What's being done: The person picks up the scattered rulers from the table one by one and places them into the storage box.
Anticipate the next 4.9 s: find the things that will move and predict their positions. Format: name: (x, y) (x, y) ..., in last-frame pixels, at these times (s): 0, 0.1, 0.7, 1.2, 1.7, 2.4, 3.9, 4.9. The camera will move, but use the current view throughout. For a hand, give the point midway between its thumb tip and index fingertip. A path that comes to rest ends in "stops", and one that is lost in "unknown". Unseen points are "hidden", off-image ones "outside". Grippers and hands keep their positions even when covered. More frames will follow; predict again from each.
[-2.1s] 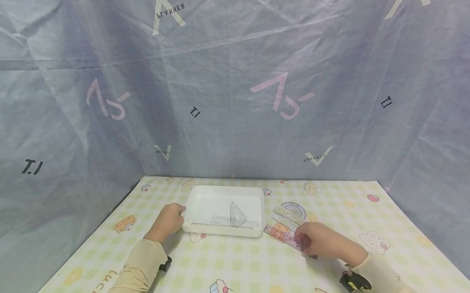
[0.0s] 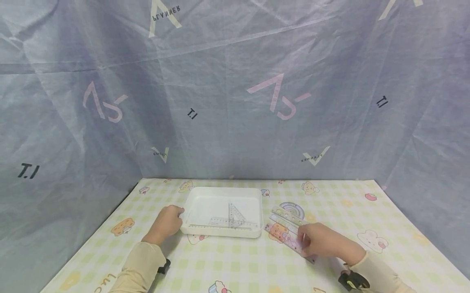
purple translucent ruler: (290, 241) (289, 241) (289, 242) (289, 242) (289, 236) (290, 219) (244, 207) (237, 214)
right hand: (303, 250) (303, 250) (304, 248) (305, 246) (306, 239) (301, 223) (256, 210) (249, 213)

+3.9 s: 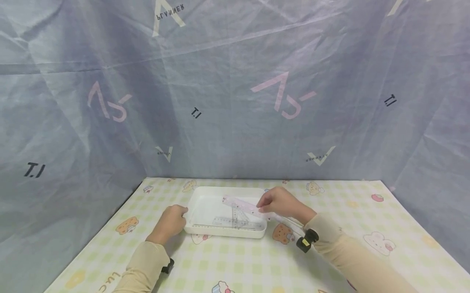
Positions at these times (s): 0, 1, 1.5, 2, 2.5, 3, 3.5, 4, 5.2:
purple translucent ruler: (248, 208) (241, 214) (240, 221) stops
right hand: (259, 210) (252, 213) (251, 216) (251, 216) (252, 215) (261, 211) (283, 212) (302, 218) (316, 238)

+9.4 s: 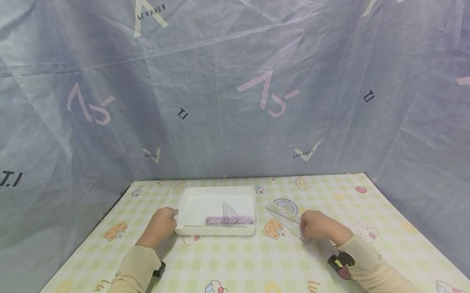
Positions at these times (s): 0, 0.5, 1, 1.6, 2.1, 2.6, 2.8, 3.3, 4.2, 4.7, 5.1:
clear bluish ruler: (286, 225) (287, 225) (286, 224) (285, 220) (282, 209) (260, 201) (250, 200) (237, 203) (233, 210) stops
right hand: (304, 236) (304, 235) (304, 233) (305, 228) (300, 219) (275, 207) (267, 206) (254, 208) (246, 214) stops

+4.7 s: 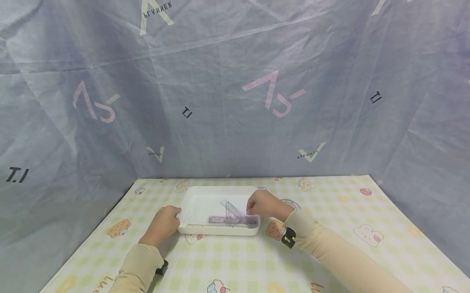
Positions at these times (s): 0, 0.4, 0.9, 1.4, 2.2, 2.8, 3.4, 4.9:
right hand: (248, 214) (248, 215) (250, 212) (263, 210) (289, 205) (303, 207) (310, 217) (311, 226)

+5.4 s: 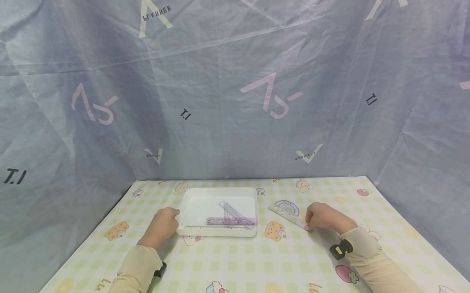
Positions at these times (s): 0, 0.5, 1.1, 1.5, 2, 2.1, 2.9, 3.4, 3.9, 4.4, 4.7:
clear patterned ruler: (290, 218) (290, 218) (290, 218) (289, 217) (289, 216) (289, 216) (274, 201) (255, 199) (237, 205) (233, 213) (234, 216)
right hand: (309, 227) (309, 227) (311, 224) (310, 221) (310, 216) (309, 215) (291, 205) (274, 205) (256, 209) (248, 214) (248, 214)

